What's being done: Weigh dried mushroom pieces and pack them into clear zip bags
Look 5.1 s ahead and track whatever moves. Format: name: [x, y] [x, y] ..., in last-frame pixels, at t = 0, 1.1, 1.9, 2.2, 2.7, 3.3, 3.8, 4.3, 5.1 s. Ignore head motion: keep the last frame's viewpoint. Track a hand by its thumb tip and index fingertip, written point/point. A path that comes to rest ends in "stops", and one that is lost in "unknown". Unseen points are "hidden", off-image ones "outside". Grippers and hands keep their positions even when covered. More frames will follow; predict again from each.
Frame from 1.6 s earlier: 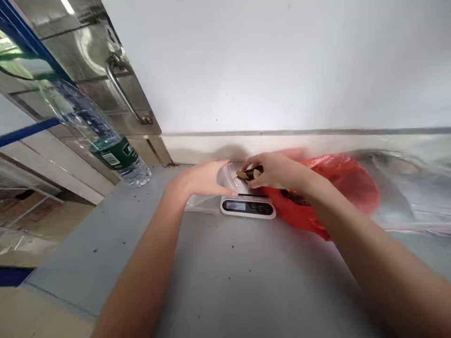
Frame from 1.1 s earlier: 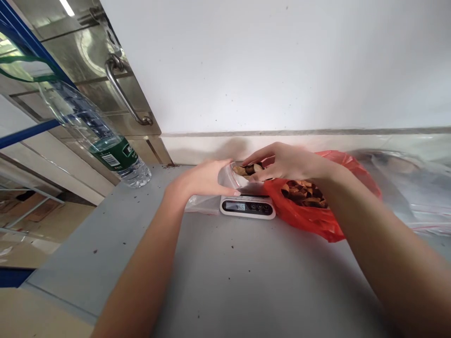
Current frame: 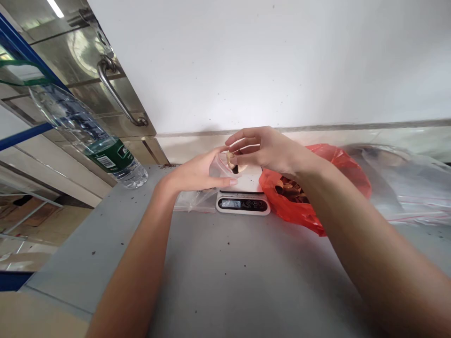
clear zip bag: [217, 177] [216, 171] [238, 161] [242, 160] [241, 159] [247, 161] [247, 164] [248, 168] [257, 175]
handful of dried mushroom pieces: [232, 162] [212, 186] [231, 180] [240, 188] [234, 181] [240, 183] [239, 184] [238, 189] [246, 191]
left hand: [241, 183]/[233, 148] [237, 163]/[230, 127] [245, 144]/[255, 147] [252, 176]/[248, 134] [241, 141]/[234, 147] [229, 135]/[227, 143] [232, 140]/[233, 149] [245, 142]/[240, 154] [249, 147]/[247, 159]
right hand: [228, 162]/[225, 152] [243, 118]/[244, 122] [248, 154]/[268, 153] [254, 130]/[284, 129] [252, 144]/[275, 145] [264, 144]/[285, 141] [262, 152]/[288, 153] [253, 156]/[289, 162] [253, 160]/[285, 165]

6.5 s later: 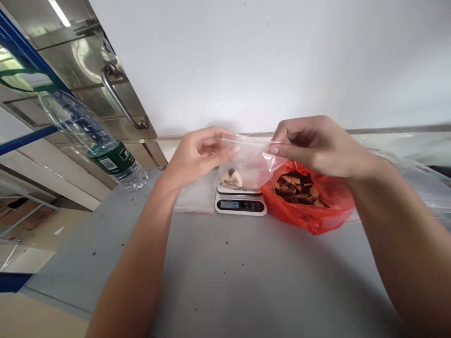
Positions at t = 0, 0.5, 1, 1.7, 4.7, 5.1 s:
clear zip bag: [247, 164] [266, 165] [319, 145] [384, 176] stops
red plastic bag of dried mushrooms: [308, 197] [308, 197] [308, 197] [311, 181] [321, 188] [302, 186]
handful of dried mushroom pieces: [232, 178] [238, 180] [278, 154] [377, 149] hidden hidden
left hand: [242, 152]/[236, 150] [250, 186]/[231, 180] [253, 144]/[250, 134] [331, 227]/[318, 224] [297, 193]/[274, 213] [284, 202]/[283, 181]
right hand: [258, 153]/[284, 159] [270, 172]/[269, 170] [328, 143]/[323, 145] [363, 193]/[345, 178] unknown

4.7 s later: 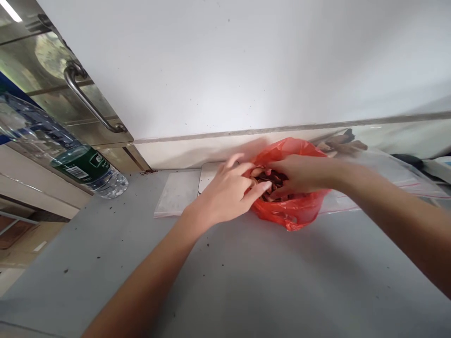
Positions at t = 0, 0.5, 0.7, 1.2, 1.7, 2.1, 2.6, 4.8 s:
red plastic bag of dried mushrooms: [290, 185] [276, 183] [280, 181] [276, 187] stops
handful of dried mushroom pieces: hidden hidden hidden hidden [263, 175] [261, 164] [209, 176] [215, 182]
left hand: [269, 191]/[250, 212] [260, 201]/[260, 179] [259, 198]/[258, 179] [254, 193]/[255, 175] [243, 182]/[247, 172] [211, 186]/[211, 174] [194, 189]/[196, 178] [224, 175]/[241, 169]

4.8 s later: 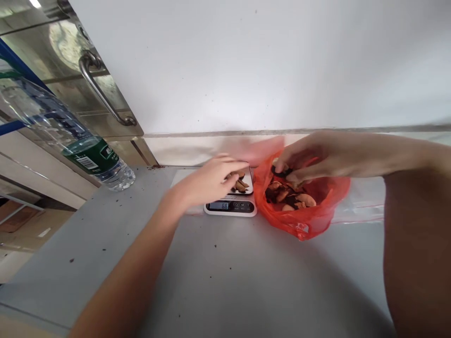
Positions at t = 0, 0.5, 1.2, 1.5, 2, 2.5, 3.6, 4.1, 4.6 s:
clear zip bag: [185, 178] [185, 178] [185, 178] [185, 178] [184, 197] [184, 197] [183, 198] [184, 199] [191, 178]
left hand: [237, 175]/[253, 170] [207, 178]/[213, 167] [202, 180]/[206, 172] [187, 221]/[190, 204] [182, 207]/[185, 209] [180, 207]/[184, 208] [183, 205]/[185, 208] [182, 206]/[186, 207] [194, 175]/[192, 170]
right hand: [285, 179]/[287, 181] [237, 179]/[222, 180] [247, 154]/[244, 157] [244, 160]/[243, 162] [253, 182]/[254, 180] [249, 187]/[245, 182] unknown

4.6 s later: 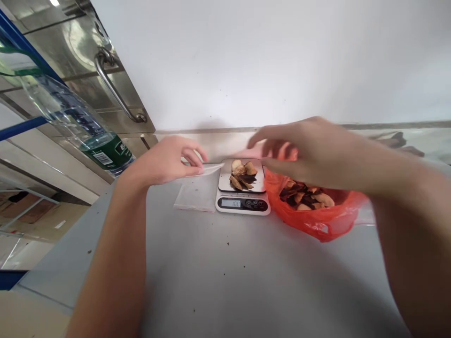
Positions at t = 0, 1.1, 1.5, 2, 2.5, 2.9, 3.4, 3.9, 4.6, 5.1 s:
clear zip bag: [204, 174] [198, 186] [200, 186] [204, 186] [207, 185] [206, 186] [206, 186] [207, 190] [202, 182] [194, 180]
left hand: [208, 171]/[204, 166] [219, 195]/[211, 170] [219, 201]/[213, 172] [223, 199]/[221, 171] [226, 199]/[223, 171] [225, 200]/[223, 171] [225, 198]/[222, 170] [244, 201]/[238, 176] [231, 184]/[225, 163] [213, 183]/[213, 154]

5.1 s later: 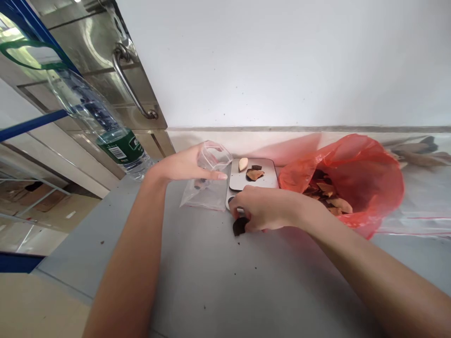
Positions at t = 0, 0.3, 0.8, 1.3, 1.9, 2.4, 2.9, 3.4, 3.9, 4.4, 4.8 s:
clear zip bag: [207, 177] [208, 184] [207, 180] [210, 181] [217, 183] [219, 184] [219, 185] [212, 185] [217, 186] [236, 171] [265, 159]
handful of dried mushroom pieces: [252, 171] [252, 171] [248, 170] [250, 171] [252, 171] [253, 172] [242, 165] [211, 187] [212, 194] [235, 191] [265, 179]
dark dried mushroom piece: [240, 225] [252, 173] hidden hidden hidden hidden hidden hidden hidden hidden hidden
left hand: [228, 181]/[225, 152] [234, 195]/[233, 165] [232, 185]/[225, 159] [235, 188]/[231, 165] [242, 193]/[236, 172] [240, 195]/[235, 173] [255, 194]/[245, 171] [239, 193]/[231, 165] [245, 197]/[236, 171] [270, 179]/[270, 147] [269, 154]/[263, 145]
right hand: [255, 228]/[244, 229] [258, 183]/[250, 179] [243, 169]/[245, 159] unknown

